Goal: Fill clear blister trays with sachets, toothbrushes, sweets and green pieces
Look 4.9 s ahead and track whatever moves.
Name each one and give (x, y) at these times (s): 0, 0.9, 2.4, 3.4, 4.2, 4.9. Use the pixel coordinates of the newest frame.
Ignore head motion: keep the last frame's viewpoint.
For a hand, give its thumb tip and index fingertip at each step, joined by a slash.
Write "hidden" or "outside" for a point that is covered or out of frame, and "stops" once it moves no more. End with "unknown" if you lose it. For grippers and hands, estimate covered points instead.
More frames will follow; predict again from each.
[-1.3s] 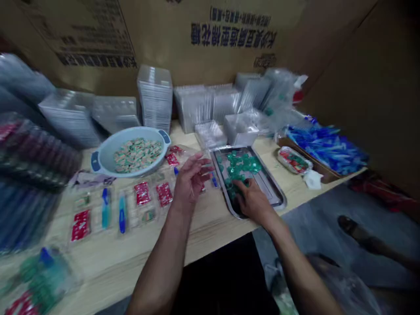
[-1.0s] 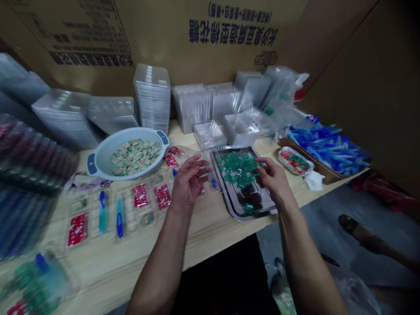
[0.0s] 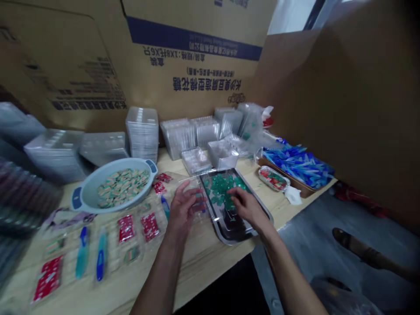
clear blister tray: (192, 201) (178, 195) (179, 199) (183, 195) (185, 198) (181, 198)
small green piece: (229, 193) (184, 183) (179, 189) (191, 180) (195, 180) (179, 181)
left hand: (199, 195)/(191, 182) (187, 188)/(185, 184) (175, 191)/(178, 188) (181, 191)/(164, 177) (191, 194)/(187, 182) (177, 190)/(172, 185)
right hand: (233, 197)/(228, 195) (185, 183)/(185, 181) (187, 187)/(181, 185) (194, 180)/(195, 183) (198, 184)/(199, 182) (235, 190)/(229, 186)

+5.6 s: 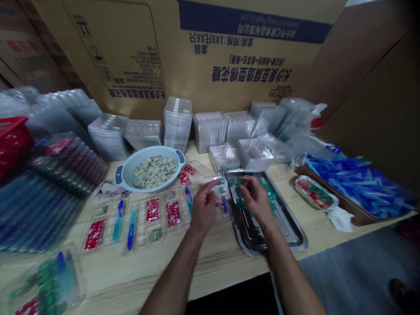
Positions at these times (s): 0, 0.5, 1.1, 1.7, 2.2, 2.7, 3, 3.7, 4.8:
clear blister tray: (215, 197) (213, 204) (212, 204) (212, 205) (212, 206) (213, 205) (214, 205) stops
small green piece: (239, 183) (226, 188) (227, 191) (223, 192) (223, 195) (223, 193) (228, 193) (226, 195) (234, 193)
left hand: (218, 191)/(219, 180) (224, 192)/(227, 193) (222, 193)/(224, 193) (221, 194)/(224, 190) (217, 195)/(222, 194) (219, 194)/(223, 193) (221, 196)/(224, 195) (223, 196)/(225, 196) (222, 194)/(224, 185)
right hand: (241, 186)/(239, 179) (229, 195)/(224, 184) (229, 191)/(230, 196) (226, 193)/(225, 196) (228, 195)/(226, 199) (224, 194)/(228, 192) (234, 195)/(235, 196) (229, 196)/(228, 198) (236, 193)/(236, 193)

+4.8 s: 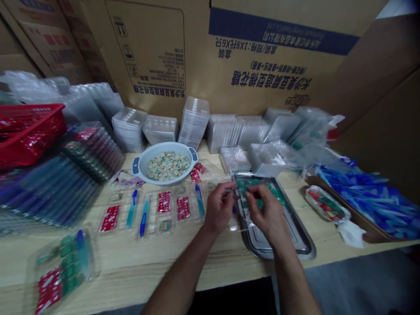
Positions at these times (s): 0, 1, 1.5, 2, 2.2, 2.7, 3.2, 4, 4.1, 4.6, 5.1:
clear blister tray: (228, 205) (229, 201) (219, 189) (222, 194) (227, 200) (224, 201) (225, 203) (224, 200) (224, 200) (225, 200) (225, 194)
small green piece: hidden hidden (218, 172) (227, 178) hidden hidden hidden hidden hidden hidden (228, 176)
small green piece: (247, 193) (241, 195) (223, 179) (230, 186) hidden hidden hidden hidden hidden hidden (231, 184)
small green piece: hidden hidden hidden (259, 192) (248, 190) (240, 190) (237, 192) (246, 191) (241, 190) (239, 190) (241, 193)
left hand: (233, 193)/(237, 185) (232, 198)/(240, 180) (217, 187)/(211, 171) (222, 191)/(227, 182) (239, 195)/(243, 191) (235, 192)/(238, 192) (233, 193)/(238, 193) (231, 190)/(236, 190) (231, 189)/(236, 190) (233, 192)/(240, 188) (221, 186)/(225, 177)
right hand: (249, 193)/(248, 193) (244, 193)/(244, 194) (261, 204)/(254, 197) (261, 193)/(259, 194) (252, 190)/(251, 189) (243, 189)/(243, 191) (240, 195)/(239, 195) (248, 187)/(245, 193) (244, 189)/(241, 192) (240, 189)/(243, 195) (244, 195)/(244, 195)

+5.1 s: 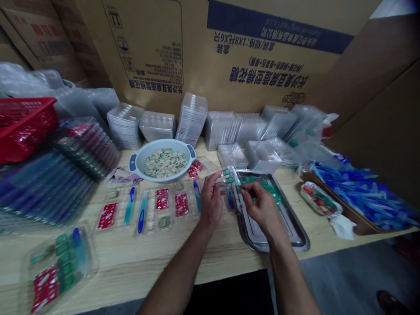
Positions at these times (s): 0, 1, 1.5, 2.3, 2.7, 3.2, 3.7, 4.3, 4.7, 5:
clear blister tray: (223, 191) (231, 181) (220, 185) (227, 187) (229, 193) (225, 194) (223, 194) (228, 194) stops
small green piece: (226, 172) (233, 167) (215, 168) (232, 172) hidden hidden hidden hidden hidden hidden
small green piece: (229, 180) (236, 175) (220, 173) (236, 179) hidden hidden hidden hidden hidden hidden
small green piece: (239, 189) (240, 181) (225, 179) (238, 187) hidden hidden hidden hidden hidden hidden
small green piece: hidden hidden (268, 198) (258, 195) (245, 188) (238, 191) (237, 189) (243, 191) stops
left hand: (219, 183)/(222, 174) (232, 184)/(229, 173) (222, 183)/(215, 175) (235, 190)/(237, 184) (241, 194)/(242, 190) (234, 189)/(238, 189) (234, 189)/(237, 188) (234, 192)/(236, 191) (235, 192)/(239, 191) (235, 190)/(238, 186)
right hand: (242, 191)/(241, 191) (238, 183)/(235, 178) (273, 202)/(266, 200) (262, 195)/(257, 191) (248, 189)/(249, 188) (239, 193)/(239, 190) (239, 191)/(239, 190) (248, 189)/(244, 190) (247, 184)/(248, 191) (244, 188)/(244, 187)

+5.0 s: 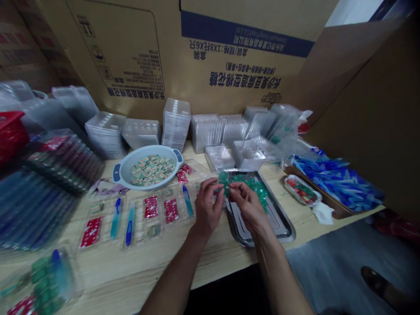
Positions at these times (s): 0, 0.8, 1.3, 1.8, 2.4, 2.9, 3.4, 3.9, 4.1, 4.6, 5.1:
clear blister tray: (215, 192) (211, 191) (208, 189) (210, 181) (208, 188) (215, 191) (207, 194) stops
small green piece: hidden hidden hidden hidden (258, 212) (253, 197) (232, 193) (230, 195) stops
left hand: (221, 191)/(224, 187) (209, 185)/(211, 176) (204, 186)/(205, 177) (213, 186)/(189, 170) (209, 182)/(200, 172) (218, 192)/(214, 176) (229, 194)/(230, 194) (228, 193)/(223, 191) (228, 193)/(227, 192) (228, 196)/(232, 194) (227, 197)/(232, 197)
right hand: (229, 188)/(230, 187) (229, 192)/(230, 196) (227, 198)/(225, 194) (228, 192)/(225, 189) (259, 214)/(259, 210) (254, 195)/(252, 197) (235, 195)/(230, 194) (232, 193)/(234, 198) (233, 193)/(234, 198) (231, 195)/(231, 198) (232, 198)/(233, 199)

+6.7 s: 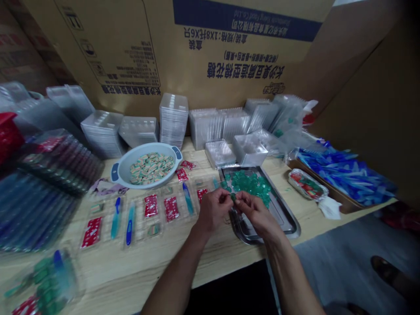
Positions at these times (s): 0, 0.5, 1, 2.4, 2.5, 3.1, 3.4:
left hand: (230, 198)/(232, 199) (226, 192)/(230, 188) (231, 198)/(234, 190) (227, 193)/(230, 187) (226, 192)/(230, 188) (231, 195)/(235, 194) (233, 199)/(237, 200)
right hand: (232, 199)/(237, 205) (234, 193)/(236, 197) (233, 195)/(236, 201) (230, 190)/(232, 194) (230, 191)/(233, 193) (237, 197)/(235, 197) (242, 196)/(240, 197)

